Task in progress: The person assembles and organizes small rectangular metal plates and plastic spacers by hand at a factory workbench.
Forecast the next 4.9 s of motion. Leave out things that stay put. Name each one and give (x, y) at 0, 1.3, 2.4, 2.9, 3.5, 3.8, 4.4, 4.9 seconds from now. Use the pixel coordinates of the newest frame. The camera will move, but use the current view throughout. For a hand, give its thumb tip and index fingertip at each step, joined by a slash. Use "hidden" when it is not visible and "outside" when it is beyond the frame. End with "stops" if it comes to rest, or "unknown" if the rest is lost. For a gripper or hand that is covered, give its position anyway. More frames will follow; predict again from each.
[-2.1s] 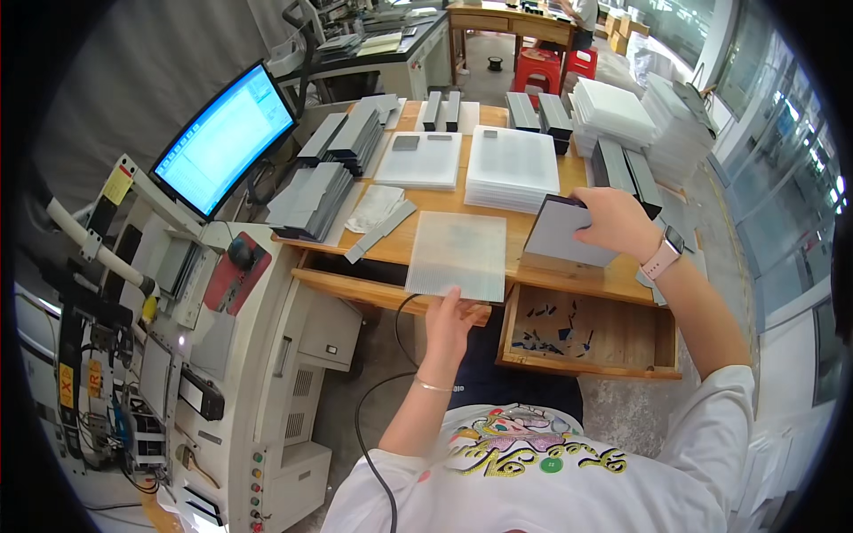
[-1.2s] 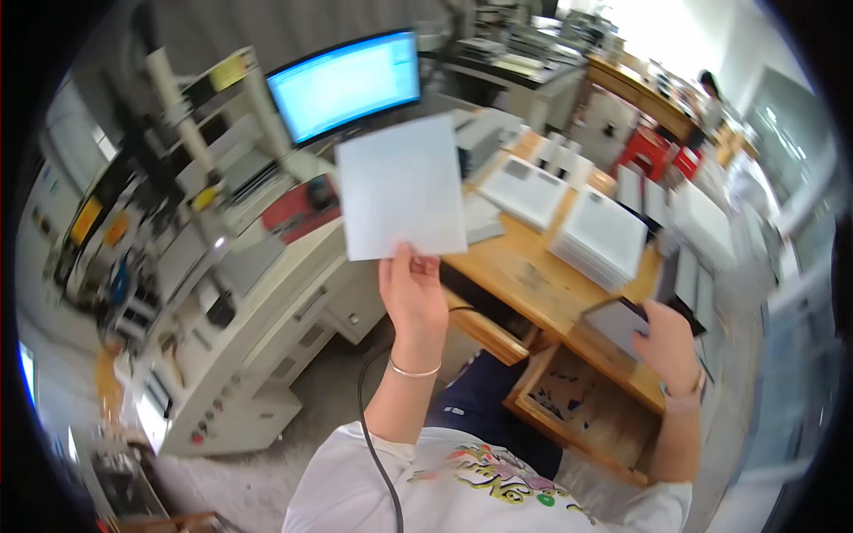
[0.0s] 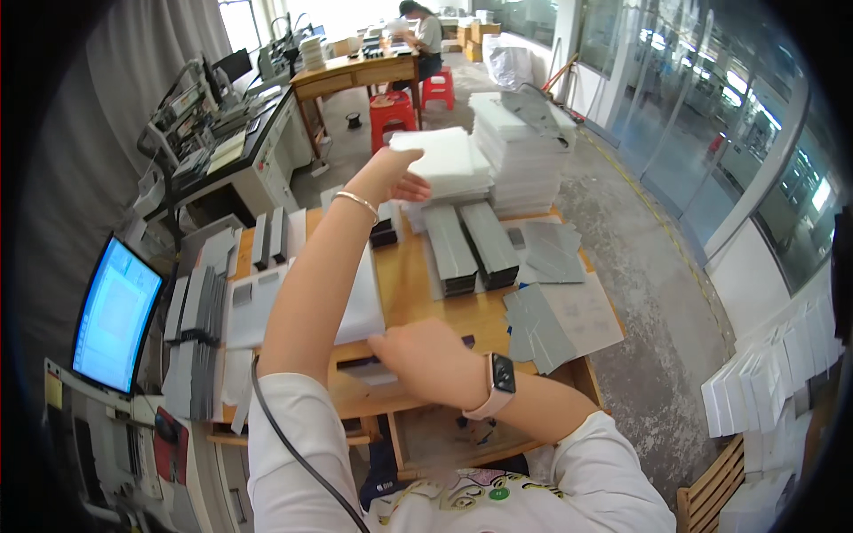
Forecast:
translucent square plastic sheet: (432, 151) (427, 174) (427, 174) (427, 174) (427, 174) (427, 174) (427, 174) hidden
stack of wide gray plates with white lines: (380, 368) (402, 344) (392, 340) (372, 343) (388, 339) (386, 336) (418, 414) (412, 388)
left hand: (425, 150)/(418, 161) (383, 365)/(361, 338) (384, 374)/(357, 343) (309, 406)/(293, 387) (329, 405)/(323, 386) (357, 398)/(347, 377) (385, 445)/(383, 428) (368, 418)/(380, 407)
right hand: (400, 358)/(394, 351) (428, 356)/(434, 327) (421, 359)/(429, 326) (407, 326)/(400, 307) (414, 326)/(403, 302) (415, 331)/(411, 303) (444, 418)/(435, 408) (476, 402)/(457, 397)

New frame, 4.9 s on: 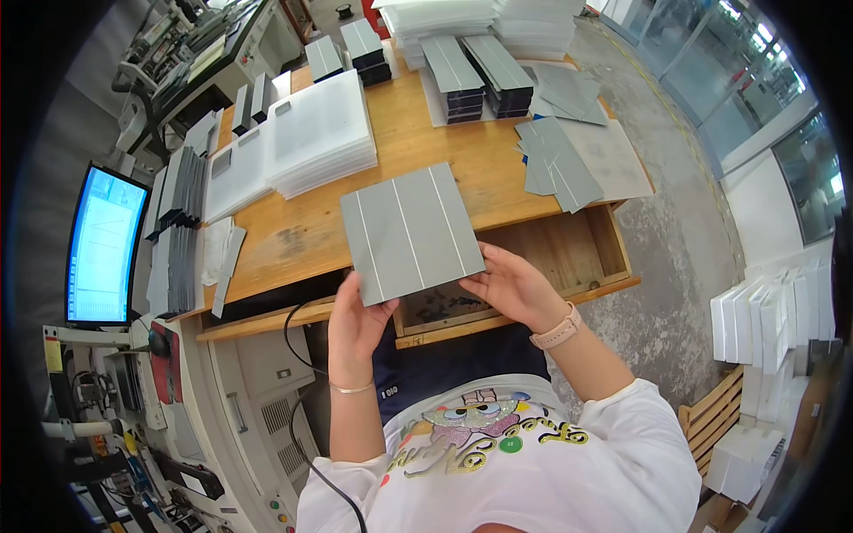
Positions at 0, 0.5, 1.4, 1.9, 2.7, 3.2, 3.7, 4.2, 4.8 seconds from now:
left hand: (359, 276)/(374, 263) (439, 272)/(439, 252) (443, 274)/(433, 250) (442, 275)/(434, 250) (438, 272)/(436, 254) (441, 277)/(432, 253) (411, 288)/(413, 268) (370, 286)/(369, 274) (379, 290)/(373, 276)
right hand: (488, 247)/(465, 244) (470, 262)/(466, 248) (466, 267)/(461, 256) (466, 266)/(459, 257) (466, 267)/(458, 258) (492, 245)/(486, 236) (502, 252)/(495, 243) (399, 288)/(394, 272) (399, 287)/(396, 268)

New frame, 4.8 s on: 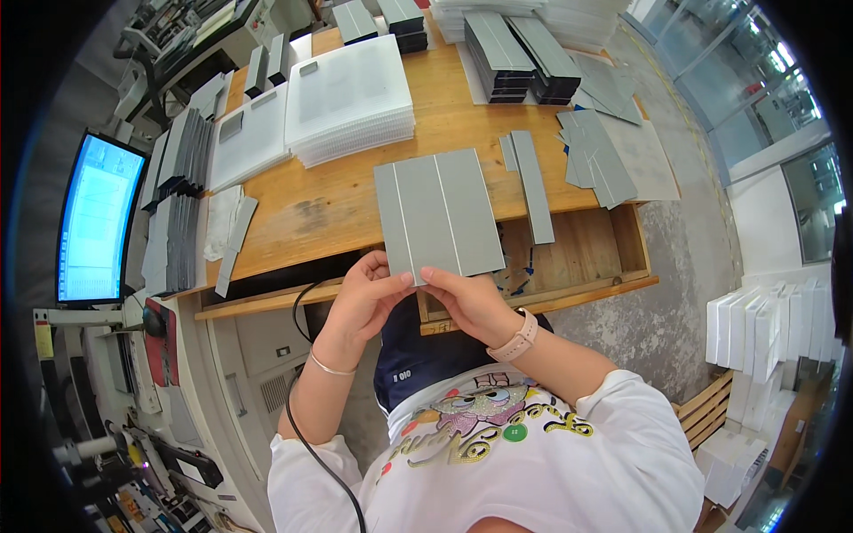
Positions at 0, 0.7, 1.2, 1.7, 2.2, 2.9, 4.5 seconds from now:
stack of wide gray plates with white lines: (439, 216) (440, 216) (447, 211) (456, 204) stops
stack of narrow gray strips: (532, 187) (532, 187) (532, 187) (532, 187) (532, 187) (532, 187) (559, 160)
second stack of narrow gray strips: hidden hidden (382, 224) (403, 224) (479, 243) (542, 174) (557, 156)
left hand: (408, 273)/(400, 257) (408, 270)/(414, 252) (401, 271)/(402, 254) (408, 297)/(407, 268) (469, 284)/(476, 254) (552, 278)/(544, 259) (564, 232)/(562, 199)
right hand: (429, 270)/(424, 249) (430, 269)/(428, 250) (430, 266)/(424, 250) (470, 288)/(447, 272) (516, 228)/(519, 224) (539, 186)/(561, 177) (549, 162)/(551, 169)

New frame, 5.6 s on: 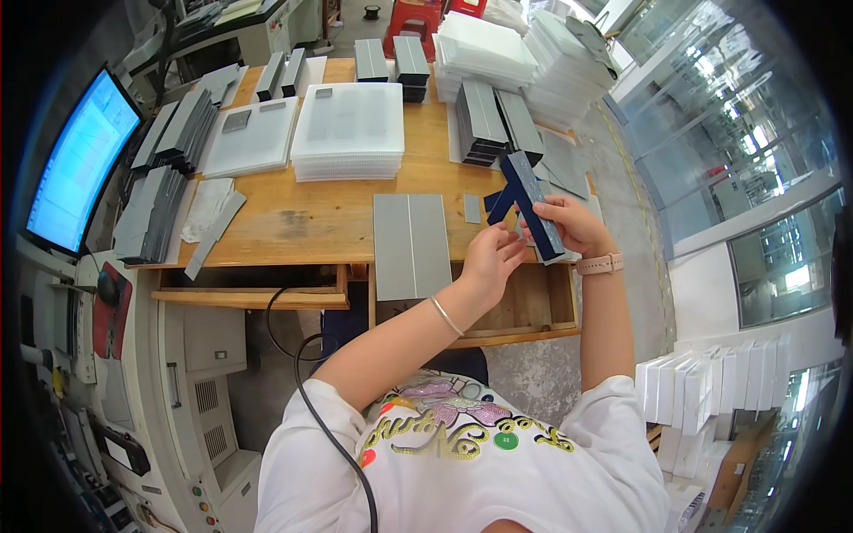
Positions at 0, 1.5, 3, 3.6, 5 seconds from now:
stack of narrow gray strips: (532, 207) (519, 182) (538, 213) (523, 215) (398, 235)
second stack of narrow gray strips: (536, 204) (496, 182) (506, 210) (511, 208) (375, 226)
left hand: (502, 226)/(507, 225) (507, 153)/(505, 138) (517, 215)/(523, 185) (524, 221)/(540, 171) (381, 399)/(384, 369)
right hand: (537, 202)/(528, 210) (489, 202)/(487, 178) (484, 234)/(486, 209) (489, 231)/(492, 211) (424, 233)/(410, 199)

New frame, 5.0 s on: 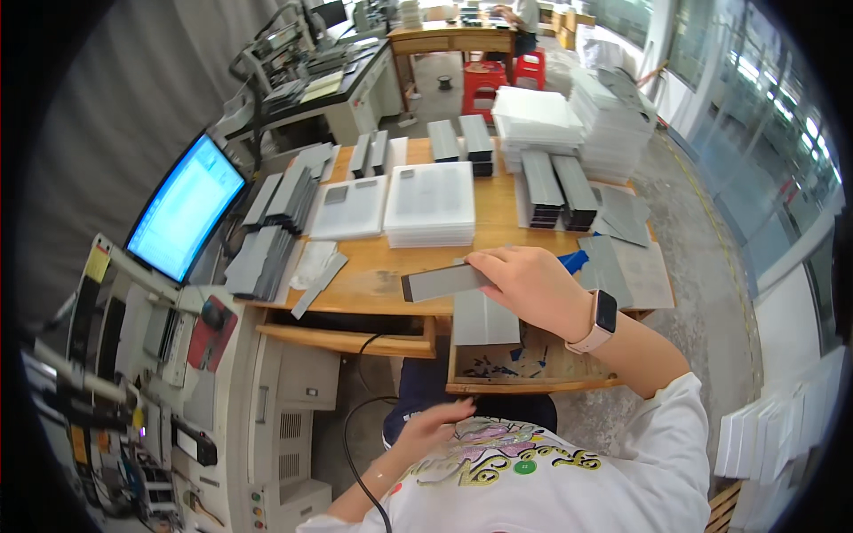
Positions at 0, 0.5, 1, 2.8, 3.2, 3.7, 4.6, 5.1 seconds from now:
stack of narrow gray strips: (450, 280) (302, 409) (286, 433) outside outside hidden hidden hidden
second stack of narrow gray strips: (450, 280) (302, 409) (286, 433) outside outside hidden hidden hidden
left hand: (450, 430)/(457, 405) (265, 404)/(277, 399) (284, 425)/(292, 419) outside outside outside (485, 282)/(495, 274) (458, 264)/(468, 260)
right hand: (489, 286)/(477, 259) (328, 387)/(313, 380) (290, 402)/(284, 405) (340, 368)/(345, 346) (338, 369)/(338, 351) (400, 386)/(391, 361) (543, 277)/(540, 253) (541, 267)/(542, 254)

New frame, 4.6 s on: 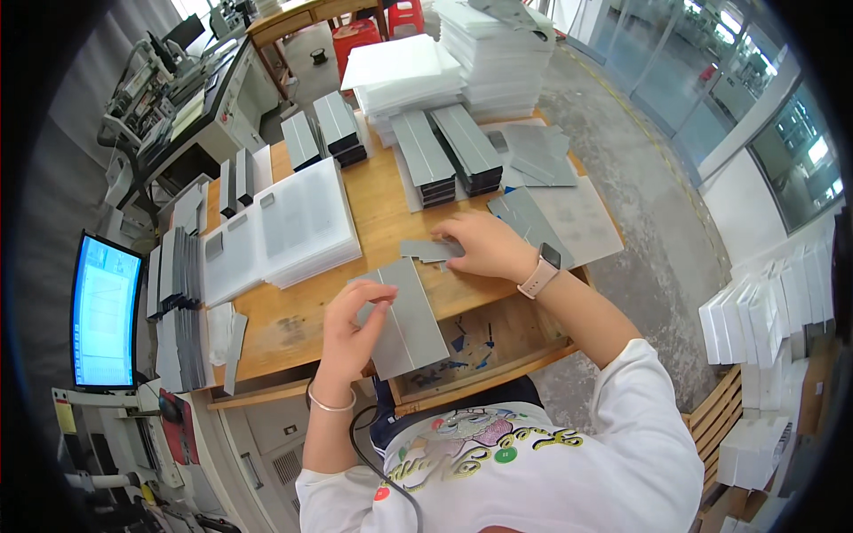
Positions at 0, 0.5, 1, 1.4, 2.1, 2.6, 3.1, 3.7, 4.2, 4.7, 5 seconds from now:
short gray strip piece: (429, 249) (429, 243) (427, 242) (429, 255) (382, 288) (404, 275) (414, 267) (364, 268) (424, 296) stops
thin gray strip piece: hidden hidden (440, 237) (435, 241) (428, 246) (442, 237) (409, 260) (362, 265) (423, 293) stops
small gray rectangular chip: hidden (445, 261) (445, 261) (445, 261) (445, 261) (445, 261) (444, 256) (444, 250) (461, 292) (443, 305) (434, 307)
blue strip fragments: hidden hidden hidden (490, 216) (485, 238) (482, 250) (488, 233) stops
left hand: (383, 304)/(390, 292) (346, 294)/(355, 285) (411, 255)/(417, 246) (417, 254)/(413, 250) (367, 282)/(370, 277) (390, 268)/(392, 266) (404, 268)/(409, 263) (358, 271)/(362, 263) (415, 295)/(421, 289) stops
right hand: (453, 261)/(441, 235) (448, 249)/(444, 233) (443, 252)/(440, 236) (432, 264)/(435, 230) (450, 248)/(452, 233) (454, 238)/(449, 219) (430, 267)/(426, 245) (448, 305)/(442, 264) (484, 316)/(476, 309) (469, 337)/(455, 328) (466, 334)/(450, 324)

